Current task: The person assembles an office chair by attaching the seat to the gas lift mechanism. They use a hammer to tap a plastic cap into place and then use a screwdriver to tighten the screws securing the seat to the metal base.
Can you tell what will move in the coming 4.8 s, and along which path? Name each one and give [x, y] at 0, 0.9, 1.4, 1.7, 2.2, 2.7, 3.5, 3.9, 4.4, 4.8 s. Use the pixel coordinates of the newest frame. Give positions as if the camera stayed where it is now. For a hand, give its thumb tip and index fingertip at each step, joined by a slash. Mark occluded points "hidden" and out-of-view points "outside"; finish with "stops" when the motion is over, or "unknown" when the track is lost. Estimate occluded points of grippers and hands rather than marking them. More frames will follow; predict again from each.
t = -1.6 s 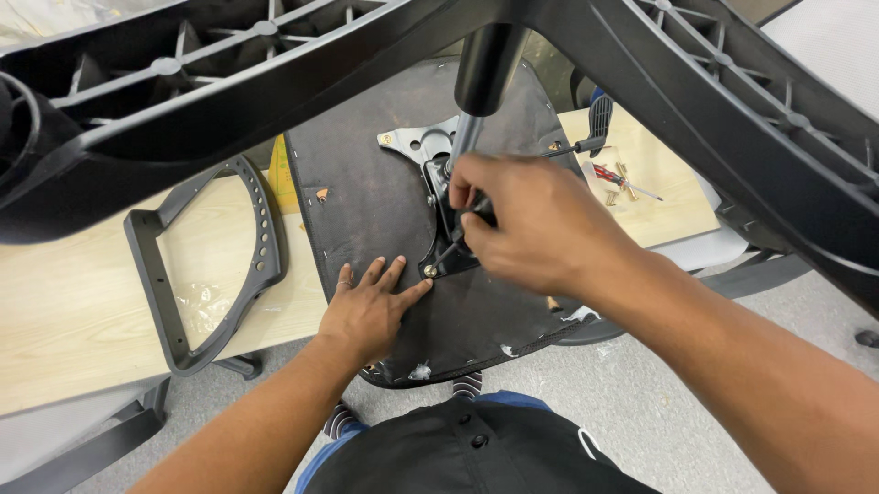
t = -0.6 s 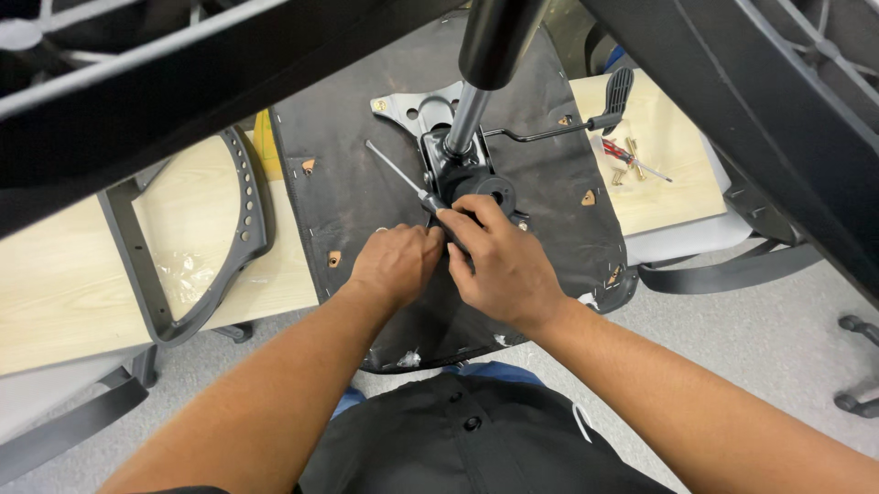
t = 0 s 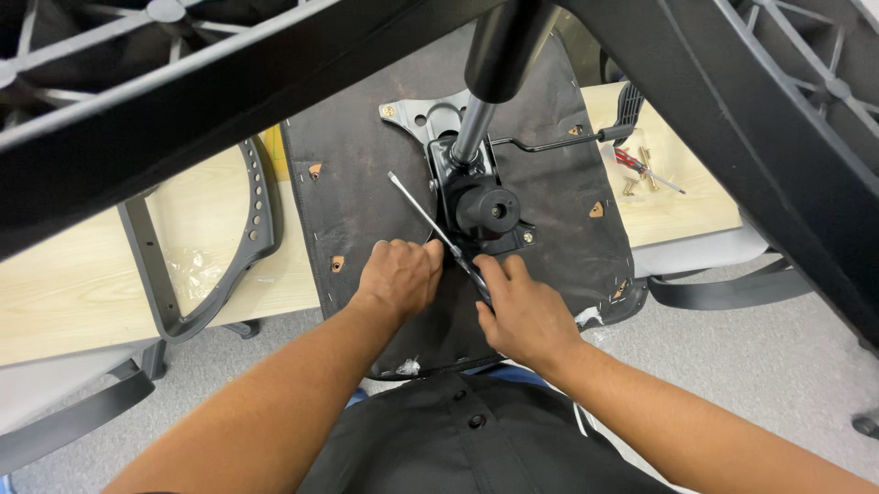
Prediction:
left hand: [436, 263]/[420, 264] [437, 258]/[422, 266] [442, 260]/[433, 258] [445, 261]/[431, 261] [441, 258]/[429, 255] [441, 262]/[428, 260] [445, 261]/[427, 259] [441, 263]/[425, 261] [436, 263]/[417, 266] [436, 262]/[435, 250]

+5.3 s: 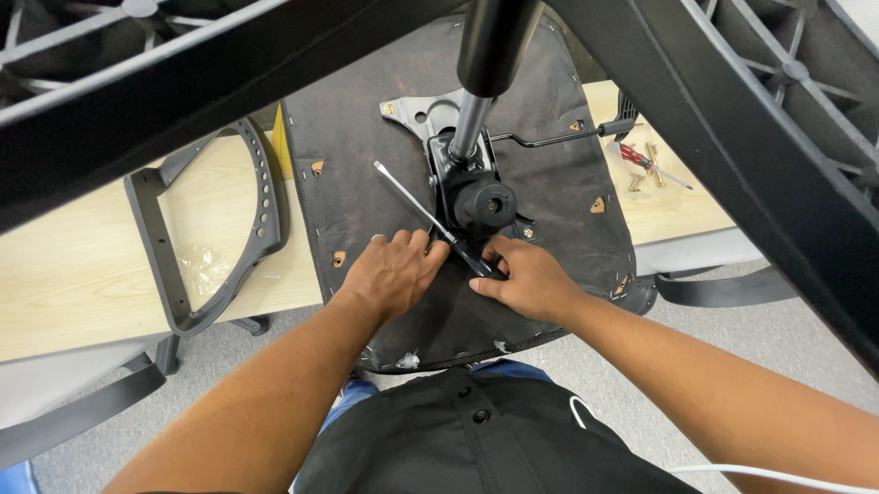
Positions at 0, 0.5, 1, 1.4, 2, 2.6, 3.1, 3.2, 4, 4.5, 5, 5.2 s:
left hand: [430, 268]/[433, 251] [434, 261]/[418, 259] [427, 264]/[431, 256] [439, 260]/[424, 247] [434, 257]/[436, 247] [434, 262]/[415, 250] [428, 256]/[420, 244] [431, 252]/[417, 248] [424, 258]/[403, 259] [399, 261]/[383, 244] [383, 254]/[383, 243] [377, 263]/[374, 251]
right hand: [474, 289]/[488, 260] [475, 290]/[488, 264] [474, 287]/[486, 262] [474, 287]/[485, 262] [474, 282]/[488, 259] [475, 276]/[489, 254] [474, 277]/[488, 254] [472, 276]/[487, 252] [472, 276]/[485, 252] [471, 282]/[486, 259] [452, 268]/[462, 258] [422, 253]/[419, 238]

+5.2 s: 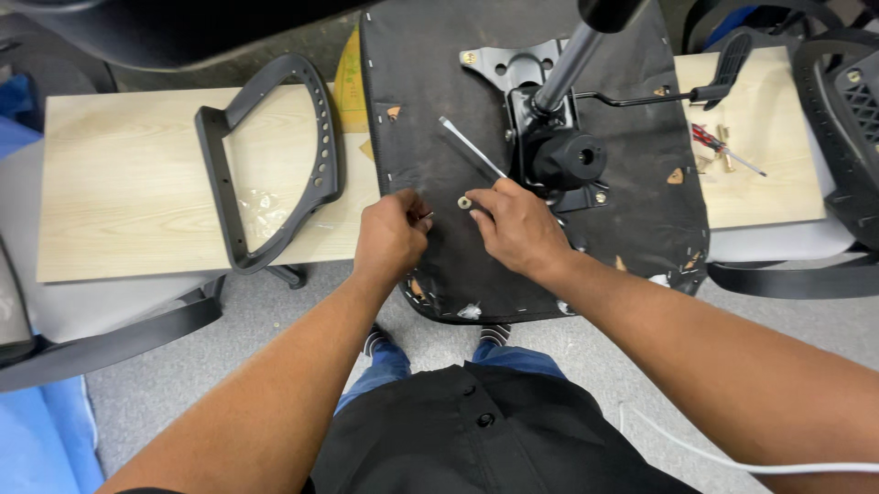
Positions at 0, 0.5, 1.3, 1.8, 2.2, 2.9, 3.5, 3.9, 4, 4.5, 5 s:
brass bolt: [427, 215] [428, 218] [473, 195] hidden hidden [527, 207] [630, 203] hidden hidden hidden hidden
small metal washer: [464, 202] [444, 206] [487, 200] hidden hidden [551, 217] [705, 217] hidden hidden hidden hidden
left hand: [425, 220]/[423, 209] [427, 227]/[419, 220] [476, 202]/[466, 203] [497, 200]/[477, 218] [511, 208]/[493, 225] [519, 201]/[510, 212] [605, 213]/[588, 210] [704, 200]/[682, 198] [718, 194]/[699, 192] [713, 157]/[694, 163] [625, 220]/[611, 223]
right hand: [473, 211]/[470, 197] [453, 202]/[460, 199] [477, 196]/[474, 195] [510, 200]/[491, 204] [522, 210]/[504, 211] [533, 210]/[529, 207] [637, 206]/[635, 204] [748, 185]/[743, 179] [761, 174]/[758, 168] [767, 137]/[754, 135] [679, 194]/[668, 198]

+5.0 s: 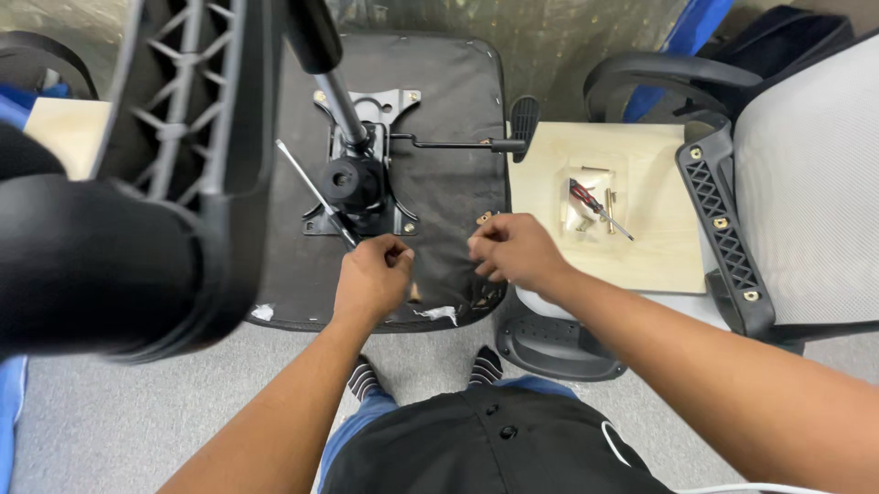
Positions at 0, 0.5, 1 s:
black-handled screwdriver: [327, 207] [326, 201] [297, 241]
left hand: [408, 255]/[404, 256] [291, 281]/[290, 280] [208, 216]/[252, 213]
right hand: [472, 241]/[474, 245] [345, 269]/[373, 241] [345, 258]/[368, 254]

